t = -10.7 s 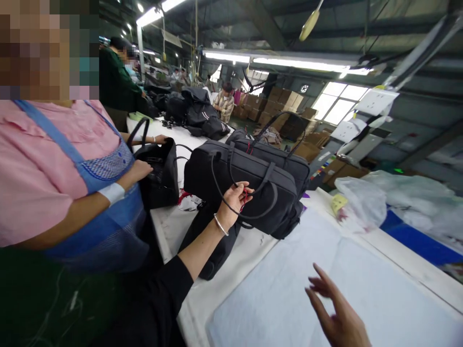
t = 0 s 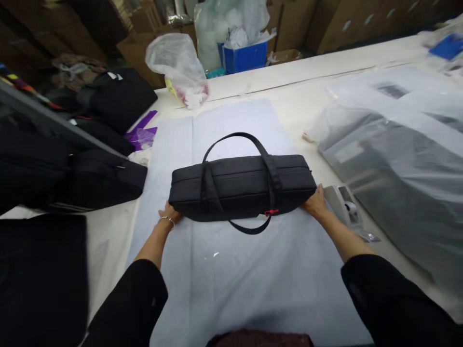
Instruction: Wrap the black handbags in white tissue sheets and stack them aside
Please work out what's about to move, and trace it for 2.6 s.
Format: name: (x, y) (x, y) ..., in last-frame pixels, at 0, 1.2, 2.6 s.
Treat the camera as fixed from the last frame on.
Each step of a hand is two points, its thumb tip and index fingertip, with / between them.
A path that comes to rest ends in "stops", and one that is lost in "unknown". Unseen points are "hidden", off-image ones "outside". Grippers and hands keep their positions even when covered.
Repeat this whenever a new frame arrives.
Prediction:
left hand: (185, 207)/(182, 197) outside (218, 326)/(223, 305)
right hand: (299, 195)/(295, 183) outside/(329, 339) (275, 240)/(274, 229)

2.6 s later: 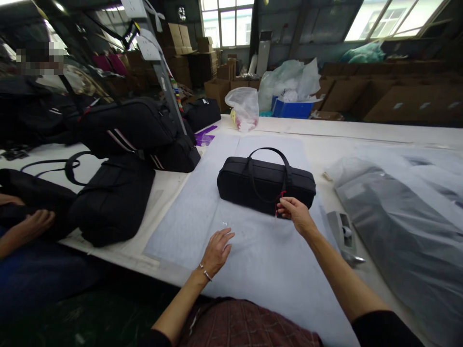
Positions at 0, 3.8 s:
left hand: (227, 244)/(234, 235) (221, 180)/(223, 181)
right hand: (279, 200)/(280, 201) (341, 190)/(333, 193)

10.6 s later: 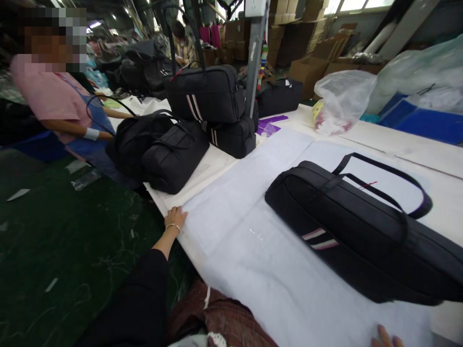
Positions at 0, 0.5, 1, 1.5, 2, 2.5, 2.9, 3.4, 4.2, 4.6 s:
black handbag with striped trim: (362, 234) (362, 234) (362, 234) (362, 234) (362, 234) (362, 234) (357, 220) (357, 219) (366, 209) (357, 208)
left hand: (186, 213)/(182, 209) (182, 212)/(183, 214) (199, 217)/(198, 212) (205, 218)/(198, 219) (195, 220)/(191, 221) (256, 181)/(257, 179) (280, 176)/(280, 179) (279, 180)/(279, 180) (339, 179)/(345, 168) (332, 174)/(346, 167)

